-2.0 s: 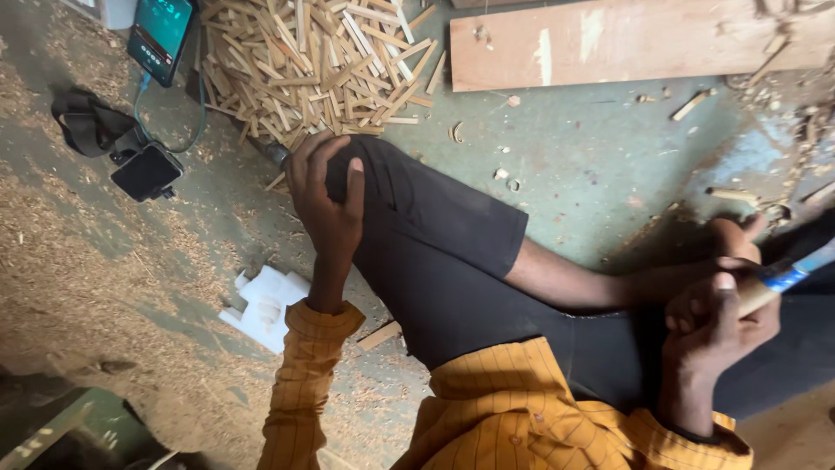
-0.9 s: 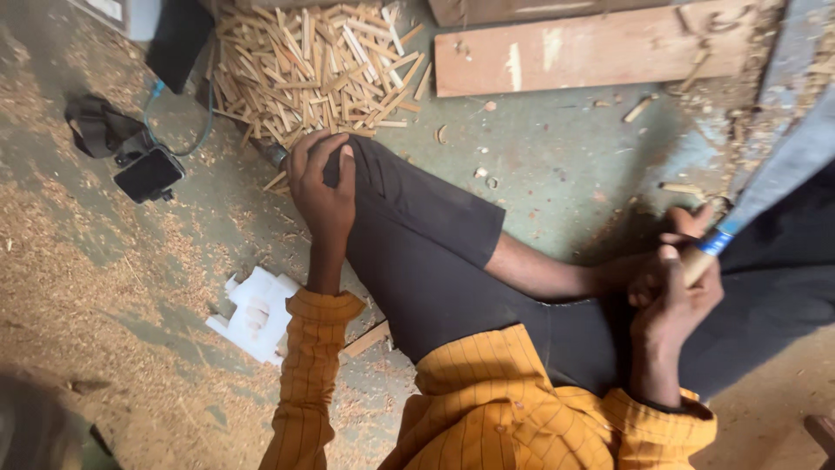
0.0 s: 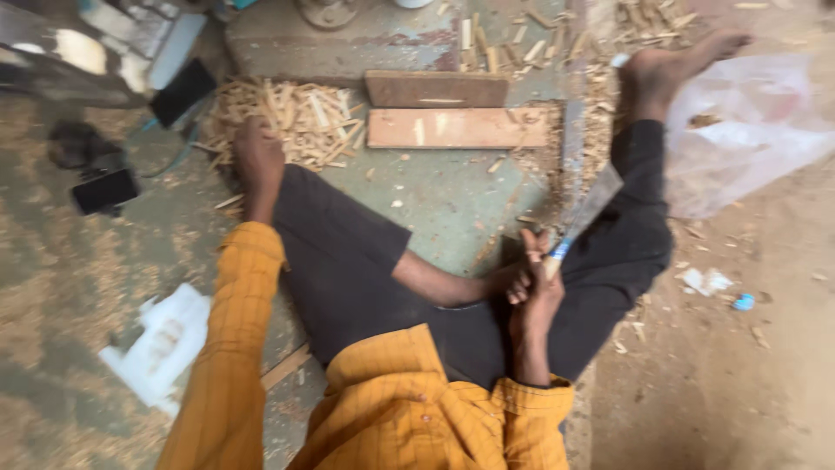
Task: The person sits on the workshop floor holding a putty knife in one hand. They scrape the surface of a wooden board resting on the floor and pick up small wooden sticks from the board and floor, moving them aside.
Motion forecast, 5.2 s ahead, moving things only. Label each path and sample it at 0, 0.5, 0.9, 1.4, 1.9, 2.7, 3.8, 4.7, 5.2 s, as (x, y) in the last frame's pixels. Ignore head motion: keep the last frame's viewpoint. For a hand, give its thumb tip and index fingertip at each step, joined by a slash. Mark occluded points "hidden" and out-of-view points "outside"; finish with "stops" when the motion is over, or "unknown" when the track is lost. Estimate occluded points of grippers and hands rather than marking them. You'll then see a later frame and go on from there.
putty knife with blue-banded wooden handle: (574, 231) (578, 233) (580, 230) (581, 227) (578, 223) (565, 219) (561, 219) stops
left hand: (277, 135)/(269, 123) (407, 89)/(403, 77) (482, 33)/(492, 23) (474, 28)/(488, 20) (489, 17)/(492, 12) (424, 149)/(418, 132) (415, 137)/(409, 116) (418, 129)/(395, 140) (410, 138)/(396, 146)
right hand: (537, 259)/(531, 247) (542, 258)/(535, 256) (545, 257)/(537, 254) (550, 252)/(540, 250) (547, 252)/(537, 249) (532, 250)/(525, 246) (528, 248)/(522, 245) stops

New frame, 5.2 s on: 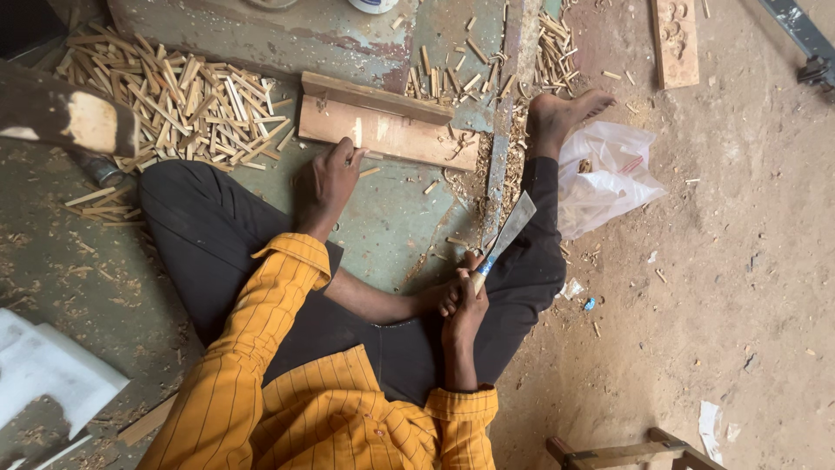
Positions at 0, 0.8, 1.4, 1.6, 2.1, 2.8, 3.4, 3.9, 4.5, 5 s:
left hand: (361, 153)/(345, 160) (362, 143)/(349, 146) (364, 144)/(342, 148) (361, 149)/(339, 149) (358, 143)/(346, 146) (364, 144)/(362, 144) (359, 143)/(357, 143) (365, 146)/(360, 142) (359, 152)/(362, 148) (367, 158)/(356, 160)

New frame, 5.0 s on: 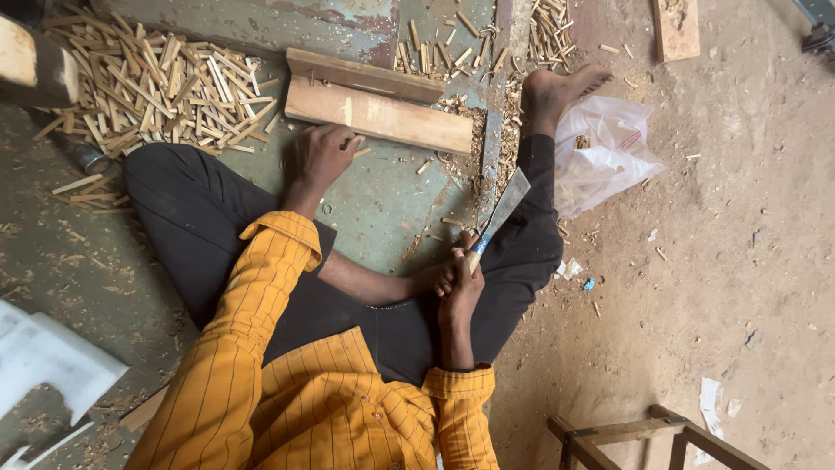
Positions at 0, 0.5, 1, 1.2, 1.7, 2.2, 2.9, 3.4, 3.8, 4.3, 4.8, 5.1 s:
small wooden stick: (359, 153) (359, 153) (359, 153) (359, 153) (359, 153) (360, 151) (358, 143) (339, 134) hidden hidden hidden hidden
left hand: (361, 137)/(350, 139) (360, 135)/(336, 134) (362, 131)/(337, 133) (357, 132)/(335, 130) (348, 126)/(351, 114) (355, 161)/(358, 141) (347, 150)/(350, 140) (342, 135)/(333, 135) (364, 152)/(370, 140) (454, 65)/(463, 57) (472, 34)/(476, 23) (403, 95)/(395, 81)

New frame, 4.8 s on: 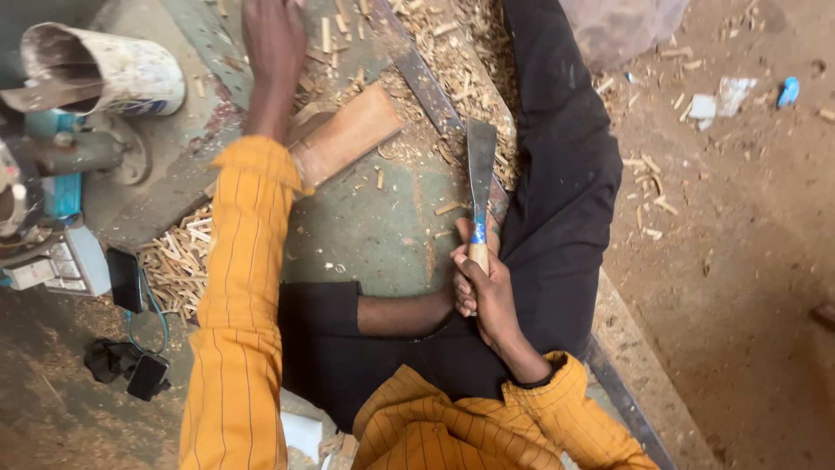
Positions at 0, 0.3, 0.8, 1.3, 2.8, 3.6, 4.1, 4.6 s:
putty knife with blue-banded wooden handle: (479, 204) (473, 201) (452, 209) (437, 210) (429, 218) (374, 235) (313, 249) (313, 241)
small wooden stick: hidden hidden (286, 161) (285, 161) (279, 169) (269, 171) (273, 178) (273, 178)
left hand: outside (288, 139)/(273, 132) (292, 175)/(286, 170) (295, 179)/(281, 165) (284, 178)/(282, 181) (265, 176)/(264, 182) (310, 249)/(344, 251) (318, 232)/(346, 243)
right hand: (461, 255)/(456, 256) (453, 250)/(450, 247) (438, 260)/(439, 233) (426, 265)/(432, 233) (424, 266)/(430, 263) (384, 282)/(395, 258) (331, 291)/(330, 253) (320, 290)/(316, 251)

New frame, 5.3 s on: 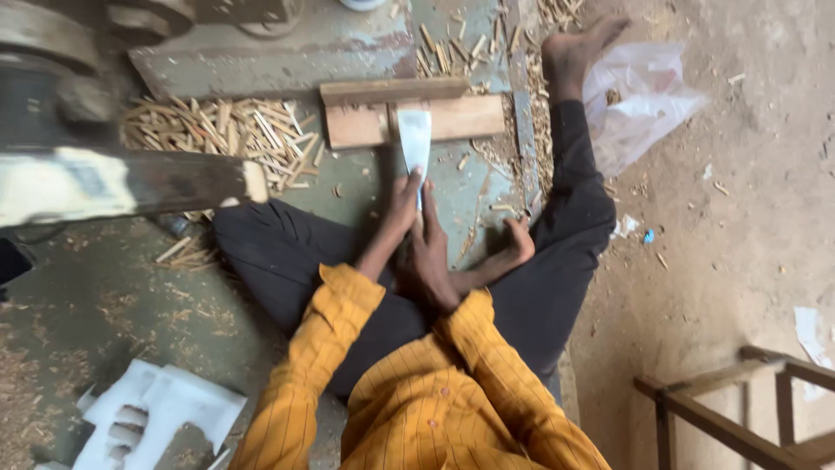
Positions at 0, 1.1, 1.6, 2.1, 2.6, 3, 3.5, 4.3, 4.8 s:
putty knife with blue-banded wooden handle: (417, 174) (413, 162) (413, 183) (409, 164) (422, 171) (473, 210) (464, 212) (471, 212) (477, 206)
small wooden stick: (390, 119) (390, 119) (390, 119) (390, 119) (390, 119) (393, 122) (397, 126) (308, 140) hidden
left hand: (417, 161)/(432, 181) (419, 145)/(430, 168) (413, 171)/(430, 192) (412, 153)/(425, 178) (400, 144)/(415, 160) (395, 111)/(387, 111) (395, 135)/(398, 128) (299, 123)/(301, 121) outside
right hand: (413, 217)/(428, 185) (414, 201)/(428, 169) (415, 221)/(428, 190) (404, 201)/(422, 167) (428, 211)/(434, 180) (476, 252)/(481, 223) (469, 248)/(473, 220) (474, 249)/(478, 220) (479, 246)/(483, 218)

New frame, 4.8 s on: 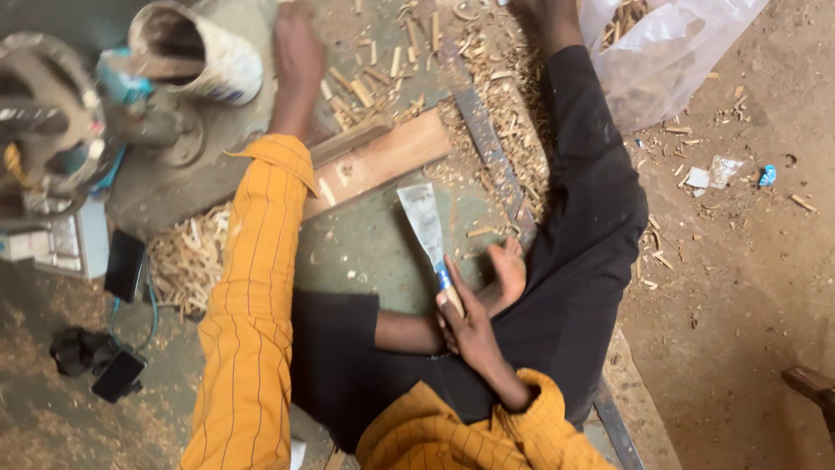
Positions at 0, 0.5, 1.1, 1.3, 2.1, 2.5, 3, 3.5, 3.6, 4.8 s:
putty knife with blue-banded wooden handle: (433, 251) (440, 248) (427, 260) (428, 260) (431, 259) (439, 252) (388, 252) (371, 237) (371, 234) (489, 263)
small wooden stick: hidden (325, 12) (340, 132) (347, 147) (322, 179) (339, 166) (338, 166) (338, 166) (338, 166) (368, 182)
left hand: (312, 21)/outside (329, 16)/(329, 9) (347, 158)/(334, 131) (351, 172)/(349, 146) (328, 193)/(324, 186) (341, 181)/(338, 176) (328, 198)/(330, 194) (373, 224)/(400, 238) (372, 219)/(401, 232) (366, 191)/(363, 185)
right hand: (440, 300)/(449, 259) (442, 297)/(453, 257) (433, 306)/(441, 262) (434, 307)/(441, 262) (438, 306)/(446, 262) (443, 297)/(453, 255) (399, 294)/(406, 251) (376, 284)/(377, 245) (372, 279)/(373, 240) (490, 314)/(504, 271)

